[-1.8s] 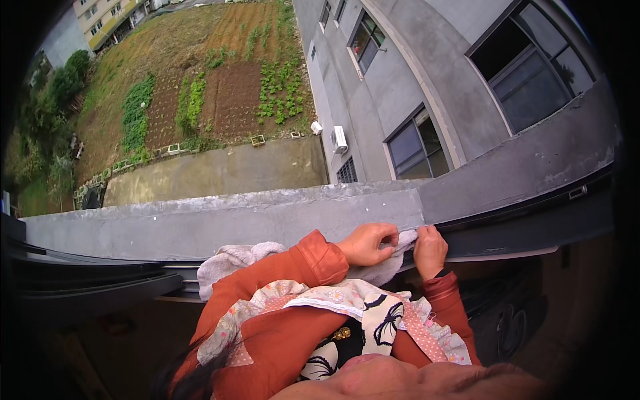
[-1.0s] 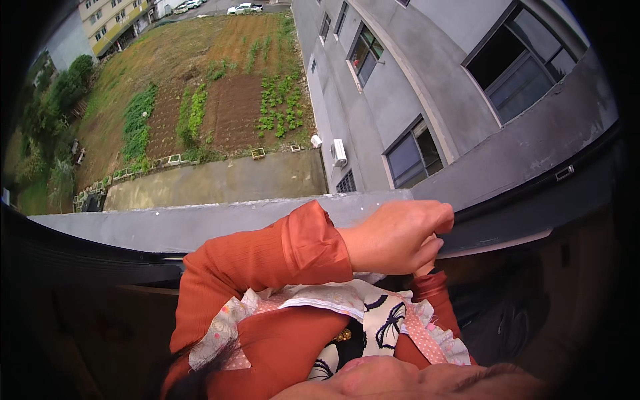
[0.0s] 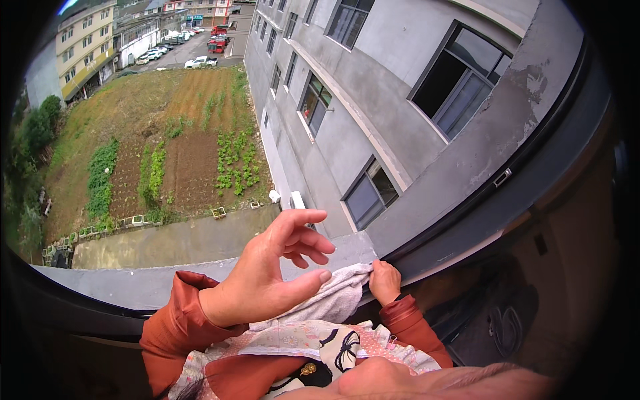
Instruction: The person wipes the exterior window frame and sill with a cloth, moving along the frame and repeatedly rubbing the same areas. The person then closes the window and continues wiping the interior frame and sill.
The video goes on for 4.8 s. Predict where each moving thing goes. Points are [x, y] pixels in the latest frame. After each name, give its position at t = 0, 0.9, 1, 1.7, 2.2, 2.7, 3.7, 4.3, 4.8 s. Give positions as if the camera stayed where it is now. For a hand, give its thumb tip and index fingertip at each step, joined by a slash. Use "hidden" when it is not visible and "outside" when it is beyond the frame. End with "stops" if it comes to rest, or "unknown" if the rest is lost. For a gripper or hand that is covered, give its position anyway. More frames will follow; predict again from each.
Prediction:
light gray cleaning cloth: [325, 300] [309, 303] [310, 301] [323, 299] [299, 299] [263, 309] [232, 328] [249, 333] [253, 336]
left hand: [322, 278]/[324, 215] [254, 264]/[254, 250] [270, 276]/[269, 261] [304, 311]/[307, 300] [279, 291]/[281, 288] [225, 304]/[226, 301] [209, 342]/[202, 330] [224, 354]/[220, 339] [232, 360]/[231, 348]
right hand: [374, 271]/[375, 270] [368, 271]/[370, 269] [369, 271]/[371, 270] [357, 273]/[360, 271] [347, 275]/[351, 274] [309, 287]/[313, 284] [288, 304]/[289, 298] [292, 300]/[293, 299] [300, 303]/[296, 299]

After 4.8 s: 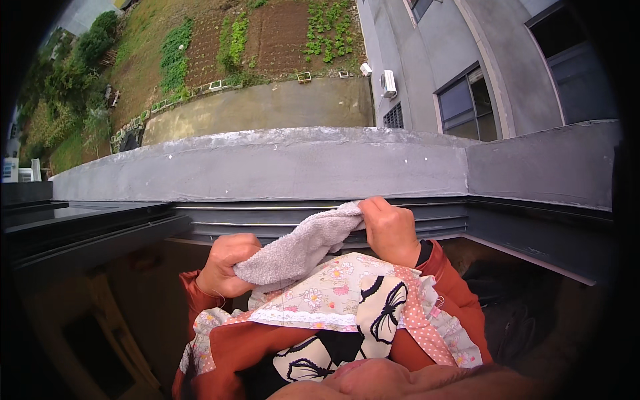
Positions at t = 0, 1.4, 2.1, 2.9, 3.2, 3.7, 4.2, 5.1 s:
light gray cleaning cloth: [298, 248] [339, 239] [323, 245] [393, 227] [400, 235] [339, 223] [339, 219] [312, 230]
left hand: [264, 275]/[266, 262] [287, 261]/[295, 246] [295, 263]/[302, 249] [315, 245]/[329, 206] [300, 228]/[308, 216] [283, 214]/[283, 202] [281, 209]/[283, 202] [243, 245]/[240, 237]
right hand: [367, 216]/[364, 210] [409, 237]/[418, 223] [382, 228]/[381, 219] [499, 220]/[499, 221] [518, 232]/[518, 224] [447, 217]/[447, 212] [444, 202]/[451, 197] [366, 222]/[368, 216]

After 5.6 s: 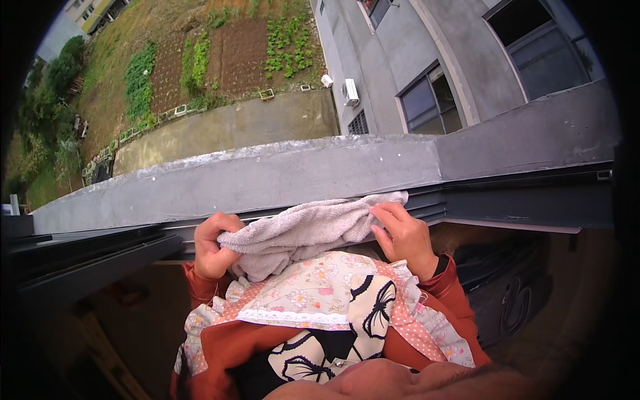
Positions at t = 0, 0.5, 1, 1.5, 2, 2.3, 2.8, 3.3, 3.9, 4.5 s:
light gray cleaning cloth: [305, 228] [280, 225] [266, 208] [277, 205] [279, 206] [319, 218] [310, 218] [316, 220] [305, 226] [270, 230]
left hand: [239, 245]/[238, 236] [219, 209]/[215, 201] [338, 223]/[343, 206] [348, 219]/[342, 205] [327, 219]/[334, 204] [309, 218]/[319, 205] [298, 220]/[305, 207] [309, 220]/[309, 216] [293, 213]/[289, 206] [237, 208]/[235, 205]
right hand: [374, 227]/[374, 209] [354, 220]/[358, 210] [367, 219]/[365, 200] [374, 222]/[379, 195] [362, 222]/[366, 203] [349, 225]/[353, 207] [342, 223]/[348, 206] [346, 224]/[345, 201] [351, 227]/[346, 197] [311, 233]/[306, 212]

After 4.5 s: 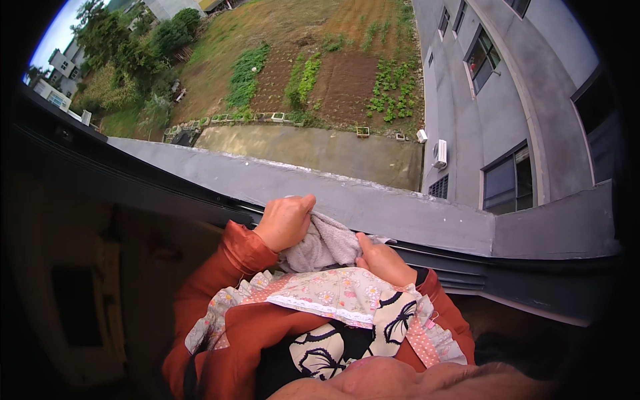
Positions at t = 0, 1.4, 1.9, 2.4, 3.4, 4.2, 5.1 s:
light gray cleaning cloth: [325, 243] [288, 247] [270, 239] [270, 239] [297, 231] [290, 239] [297, 249]
left hand: [306, 213]/[305, 209] [274, 240]/[271, 240] [270, 233]/[265, 229] [269, 247]/[265, 234] [291, 274]/[275, 256] [300, 269]/[300, 255] [300, 261]/[301, 250]
right hand: [358, 261]/[361, 241] [314, 244]/[316, 233] [276, 238]/[277, 226] [282, 236]/[272, 214] [314, 206]/[304, 199] [252, 197]/[253, 189] [253, 206]/[247, 200]

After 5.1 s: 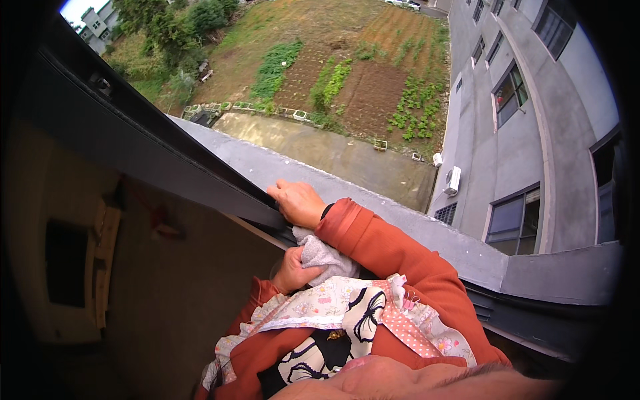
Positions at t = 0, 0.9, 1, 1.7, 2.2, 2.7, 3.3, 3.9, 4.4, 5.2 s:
light gray cleaning cloth: [323, 256] [323, 256] [323, 255] [325, 257] [324, 258] [322, 253] [328, 262] [325, 263] [345, 273] [335, 258]
left hand: [325, 269]/[328, 258] [326, 268]/[331, 257] [325, 267]/[330, 256] [324, 267]/[329, 258] [325, 268]/[330, 259] [323, 263]/[327, 253] [324, 267]/[330, 255] [326, 285]/[330, 277] [334, 292]/[337, 283] [327, 286]/[334, 273]
right hand: [282, 203]/[278, 196] [285, 207]/[283, 198] [284, 206]/[281, 199] [284, 209]/[286, 208] [283, 205]/[278, 197] [279, 203]/[279, 202] [283, 211]/[288, 208] [298, 221]/[301, 221] [345, 241]/[347, 237] [353, 243]/[338, 233]

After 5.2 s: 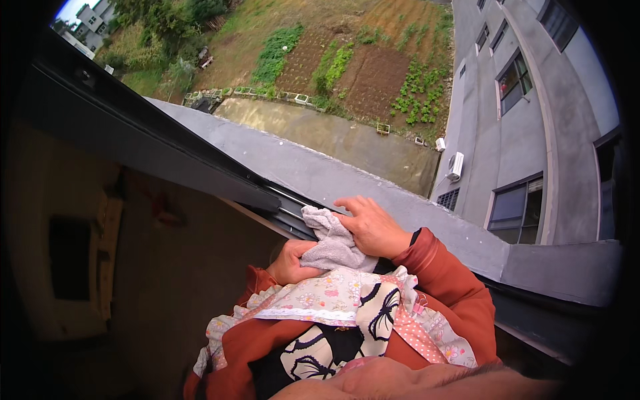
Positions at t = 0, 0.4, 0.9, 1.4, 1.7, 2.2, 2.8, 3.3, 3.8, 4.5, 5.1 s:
light gray cleaning cloth: [332, 243] [316, 242] [325, 253] [330, 259] [310, 249] [301, 271] [318, 257] [391, 297] [430, 313] [397, 265] [375, 252]
left hand: [324, 271]/[331, 258] [319, 274]/[305, 225] [305, 275]/[309, 257] [301, 271]/[306, 258] [207, 258]/[200, 232] [171, 271]/[162, 255] [196, 264]/[193, 256] [267, 272]/[270, 273] [312, 260]/[317, 265] [293, 243]/[306, 238] [282, 204]/[291, 196]
right hand: [350, 228]/[336, 217] [332, 250]/[324, 226] [350, 246]/[340, 226] [355, 252]/[349, 246] [419, 259]/[410, 255] [398, 286]/[395, 265] [435, 256]/[430, 253] [500, 330]/[498, 323] [508, 370]/[510, 363] [463, 276]/[463, 263] [401, 250]/[400, 246]

